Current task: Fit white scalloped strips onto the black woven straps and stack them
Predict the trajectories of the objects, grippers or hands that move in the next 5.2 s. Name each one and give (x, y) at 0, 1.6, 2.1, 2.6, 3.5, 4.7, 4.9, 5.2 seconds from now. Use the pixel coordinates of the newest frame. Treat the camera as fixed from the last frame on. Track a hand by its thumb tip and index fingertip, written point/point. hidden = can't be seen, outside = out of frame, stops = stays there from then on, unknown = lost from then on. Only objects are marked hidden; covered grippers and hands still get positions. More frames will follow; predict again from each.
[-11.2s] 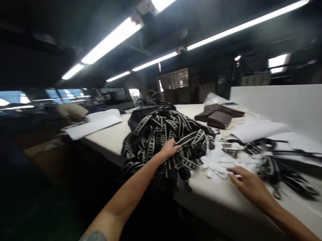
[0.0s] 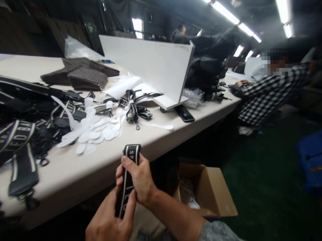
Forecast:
black woven lettered strap: (128, 178) (114, 184) hidden hidden (109, 202) (136, 206) (132, 219) (132, 211)
white scalloped strip: (156, 125) (161, 126) (157, 131) (132, 189) (107, 198) (127, 212) (123, 211) (121, 212)
left hand: (133, 190)/(126, 183) (114, 190)/(119, 187) unknown
right hand: (123, 153)/(125, 158) (157, 129)/(159, 129) (158, 132)/(156, 131) (124, 165)/(133, 162) (111, 195)/(117, 191) (131, 213)/(129, 219) (127, 212)/(126, 218) (125, 212)/(120, 215)

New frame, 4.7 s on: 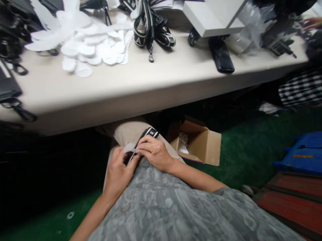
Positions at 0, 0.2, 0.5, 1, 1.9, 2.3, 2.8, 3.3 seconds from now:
black woven lettered strap: (140, 146) (136, 154) (136, 149) (139, 149) (134, 150) (130, 159) (133, 159) (142, 151)
left hand: (139, 155)/(135, 149) (130, 151)/(129, 147) (127, 151)/(132, 147) (126, 151)/(131, 149) (123, 154)/(128, 148) (124, 145)/(130, 144) (130, 147)/(132, 147) (132, 152)/(134, 152)
right hand: (135, 150)/(133, 153) (131, 149)/(131, 153) (130, 148)/(125, 150) (132, 147)/(136, 147) (126, 148)/(130, 146) (129, 144)/(129, 146) (134, 148)/(136, 150) (130, 152)/(136, 158)

